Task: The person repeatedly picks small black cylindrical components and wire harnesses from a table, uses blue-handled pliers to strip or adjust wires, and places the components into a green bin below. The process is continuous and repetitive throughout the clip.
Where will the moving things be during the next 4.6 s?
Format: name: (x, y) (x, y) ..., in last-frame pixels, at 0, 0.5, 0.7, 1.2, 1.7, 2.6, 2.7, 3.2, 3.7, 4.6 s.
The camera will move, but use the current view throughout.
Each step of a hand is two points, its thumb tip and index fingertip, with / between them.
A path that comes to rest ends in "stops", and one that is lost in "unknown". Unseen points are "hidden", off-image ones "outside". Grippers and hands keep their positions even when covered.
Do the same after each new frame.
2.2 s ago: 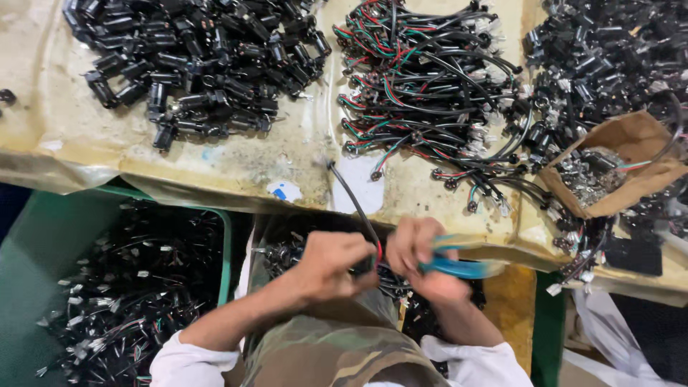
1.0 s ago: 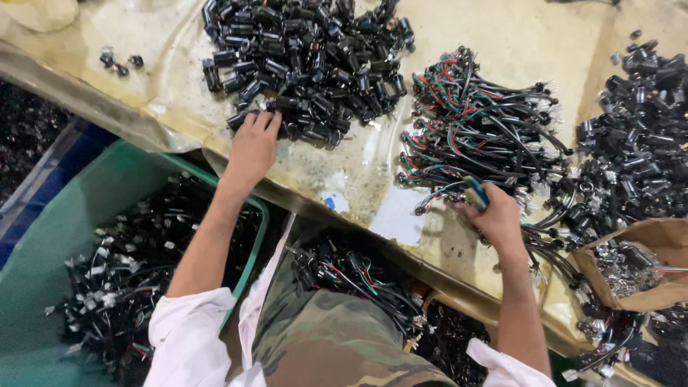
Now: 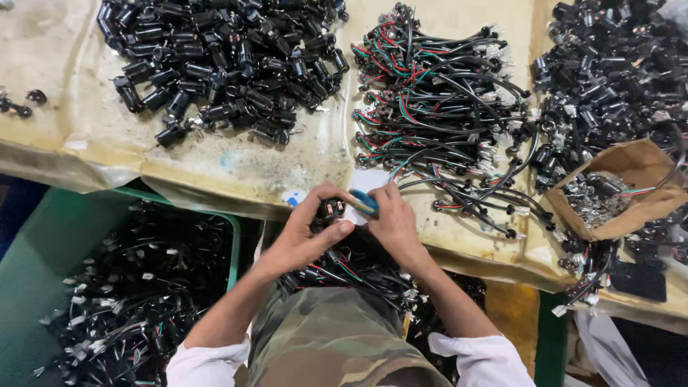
blue-handled pliers: (361, 202) (442, 236) (398, 254) (456, 269) (455, 166) (494, 227) (383, 216) (365, 207) (431, 235) (452, 291)
black cylindrical switch: (332, 210) (354, 239) (365, 264) (381, 302) hidden hidden hidden hidden hidden hidden
black wire harness: (406, 164) (423, 186) (415, 206) (397, 252) (380, 296) hidden hidden hidden hidden hidden
black cylindrical switch: hidden hidden hidden hidden hidden (316, 64) (310, 73) (347, 219) (345, 247) (367, 304)
black wire harness: hidden hidden hidden hidden hidden (487, 153) (431, 148) (425, 156) (417, 171) (381, 259)
left hand: (347, 231)/(345, 206) (369, 253)/(374, 236) (375, 285)/(373, 264) (394, 316)/(382, 302) (350, 308)/(365, 293) (330, 79)/(324, 58) (318, 88)/(314, 61) (333, 201)/(353, 217) (363, 256)/(368, 240) (389, 314)/(377, 299)
right hand: (373, 216)/(373, 196) (394, 226)/(407, 221) (384, 271)/(383, 255) (466, 274)/(434, 286) (452, 178)/(461, 170) (464, 214)/(466, 217) (381, 221)/(385, 208) (374, 221)/(373, 200) (385, 236)/(400, 227) (442, 299)/(414, 304)

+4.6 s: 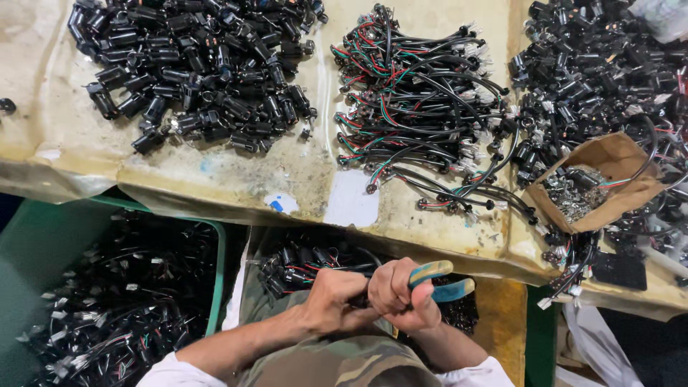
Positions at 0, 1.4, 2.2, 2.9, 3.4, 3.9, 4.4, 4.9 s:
blue-handled pliers: (439, 283) (346, 205) (413, 235) (384, 258) (423, 268) (454, 272) (357, 213) (365, 204)
black cylindrical switch: hidden (300, 183) (308, 210) (341, 258) (338, 269) (359, 258) hidden hidden
black wire harness: hidden (386, 165) (394, 174) (352, 229) (359, 206) (381, 202) hidden hidden
black wire harness: hidden hidden hidden hidden hidden hidden (407, 183) (423, 180)
left hand: (379, 309)/(367, 295) (291, 177)/(311, 168) (310, 202)/(322, 207) (354, 272)/(357, 258) (352, 274)/(351, 258) (371, 275)/(372, 255) (316, 264)/(330, 246) (226, 157)/(222, 142)
right hand: (429, 291)/(403, 298) (346, 216)/(353, 196) (379, 227)/(392, 223) (369, 265)/(376, 251) (384, 258)/(391, 250) (465, 284)/(425, 267) (346, 217)/(355, 204) (367, 218)/(376, 195)

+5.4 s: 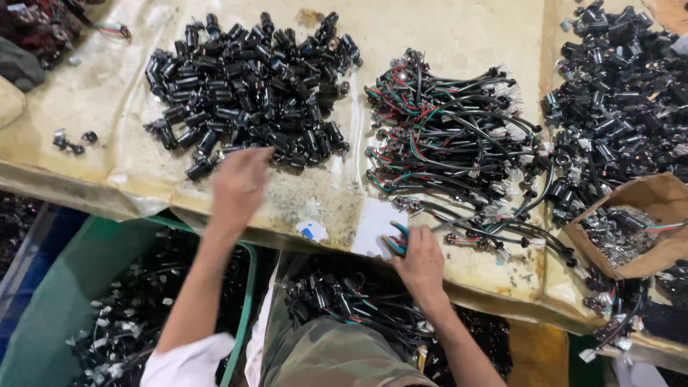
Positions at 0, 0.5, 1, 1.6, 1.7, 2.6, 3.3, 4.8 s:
blue-handled pliers: (397, 240) (386, 240) (376, 243) (411, 254) (428, 257) (395, 274) (445, 301) (450, 146)
black cylindrical switch: hidden (329, 145) (358, 221) (346, 238) (342, 235) (356, 283) (380, 319) hidden
black wire harness: (451, 223) (442, 210) (428, 213) (417, 214) (422, 212) (353, 231) (390, 245) hidden
left hand: (266, 164)/(269, 152) (328, 159)/(327, 144) (371, 237)/(375, 217) (346, 232)/(353, 240) (342, 229)/(351, 238) (370, 299)/(370, 287) (389, 338)/(389, 322) (351, 136)/(344, 120)
right hand: (396, 252)/(406, 235) (393, 251)/(392, 229) (380, 256)/(382, 236) (390, 258)/(399, 252) (397, 256)/(408, 251) (370, 286)/(369, 273) (444, 313)/(419, 309) (433, 147)/(440, 143)

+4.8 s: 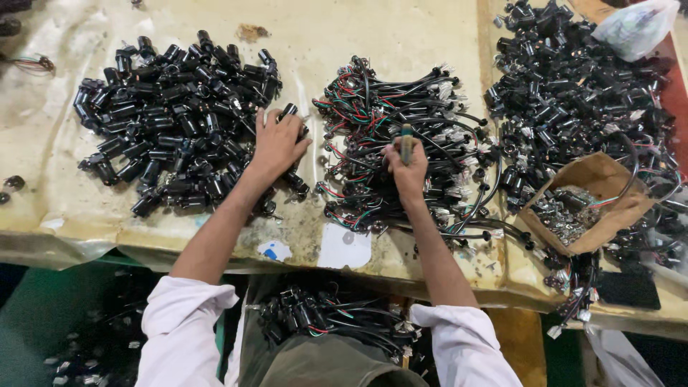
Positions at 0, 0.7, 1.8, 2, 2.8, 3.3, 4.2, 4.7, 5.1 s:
blue-handled pliers: (406, 144) (345, 250) (359, 285) (441, 308) (370, 294) (325, 265) (305, 278) (319, 329) (448, 236)
black cylindrical switch: (287, 114) (302, 183) (327, 295) (349, 325) hidden hidden hidden hidden hidden
black wire harness: hidden (356, 197) (332, 233) (358, 249) (354, 325) hidden hidden hidden hidden
bunch of black wire harnesses: hidden hidden (452, 234) (452, 234) (452, 234) (452, 234) (452, 234) (452, 234) (438, 224)
left hand: (310, 143)/(301, 128) (320, 200)/(311, 177) (342, 307)/(336, 293) (361, 334)/(358, 315) (310, 350)/(327, 321) (280, 244)/(266, 233) (231, 240)/(228, 234) (316, 290)/(319, 276) (332, 309)/(330, 292)
right hand: (390, 147)/(397, 142) (346, 261)/(346, 240) (336, 283)/(342, 279) (453, 328)/(419, 313) (356, 307)/(363, 288) (330, 275)/(330, 246) (294, 294)/(307, 282) (329, 333)/(323, 299) (437, 235)/(451, 222)

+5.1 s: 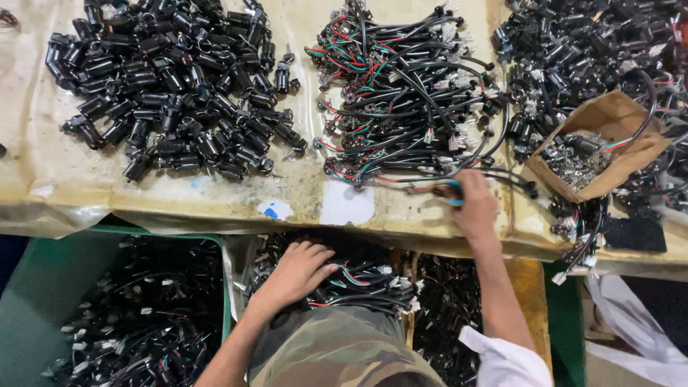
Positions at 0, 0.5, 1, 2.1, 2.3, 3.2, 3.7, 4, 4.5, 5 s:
blue-handled pliers: (451, 192) (396, 150) (374, 172) (361, 195) (362, 191) (352, 205) (377, 202) (382, 215) (394, 248) (376, 251)
bunch of black wire harnesses: (441, 180) (401, 139) (417, 143) (418, 149) (418, 149) hidden hidden hidden hidden hidden
small black switch part: hidden hidden hidden (51, 83) outside outside stops
black cylindrical switch: hidden hidden hidden hidden hidden (261, 65) (318, 183) (324, 213) (331, 231) (336, 264)
black wire harness: hidden hidden hidden (416, 155) (411, 155) (395, 139) (398, 146) (355, 160) (366, 183) (340, 205)
left hand: (333, 271)/(331, 255) (319, 239)/(321, 225) (294, 128)/(285, 112) (75, 67)/(65, 72) outside (275, 66)/(259, 60) (336, 197)/(334, 176) (343, 224)/(345, 202) (325, 228)/(339, 238) (356, 283)/(349, 268)
right hand: (440, 191)/(454, 178) (384, 148)/(398, 139) (371, 166)/(371, 159) (365, 204)/(367, 183) (368, 200)/(368, 179) (352, 212)/(355, 194) (363, 217)/(369, 203) (367, 217)/(372, 210) (364, 244)/(370, 237) (356, 264)/(362, 249)

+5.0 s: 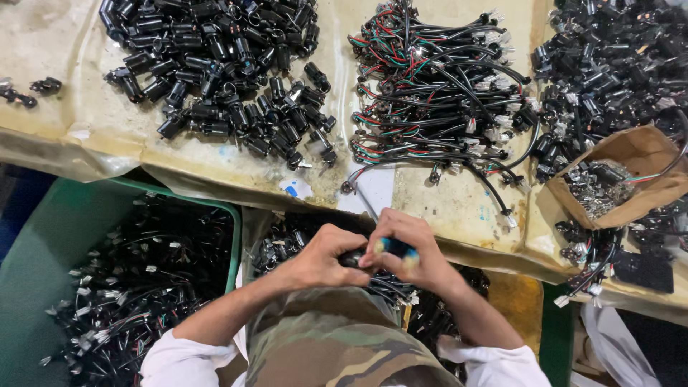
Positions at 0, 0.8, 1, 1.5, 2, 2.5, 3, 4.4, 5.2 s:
blue-handled pliers: (396, 250) (444, 283) (468, 237) (360, 209) (355, 203) (433, 242) (450, 270) (361, 201) (372, 197)
black cylindrical switch: (351, 258) (367, 290) (300, 313) hidden hidden hidden hidden hidden hidden
black wire harness: (365, 201) (357, 219) (372, 290) hidden hidden hidden hidden hidden hidden
black cylindrical switch: hidden hidden hidden hidden (329, 164) (340, 235) (358, 265) hidden hidden
black wire harness: (398, 162) (398, 162) (398, 162) (407, 168) (405, 169) (403, 187) (346, 205) hidden hidden
black cylindrical switch: hidden hidden hidden hidden hidden hidden hidden (323, 107) (351, 207)
left hand: (368, 280)/(363, 264) (388, 301)/(373, 286) (318, 342)/(324, 334) (312, 174)/(326, 150) (336, 174)/(339, 149) (359, 250)/(366, 234) (371, 273)/(369, 260) (313, 116)/(312, 103) (358, 219)/(366, 196)
right hand: (374, 261)/(382, 247) (450, 298)/(414, 291) (420, 246)/(427, 241) (354, 214)/(355, 197) (363, 213)/(360, 187) (382, 238)/(392, 228) (411, 270)/(408, 255) (367, 209)/(366, 194) (371, 208)/(377, 192)

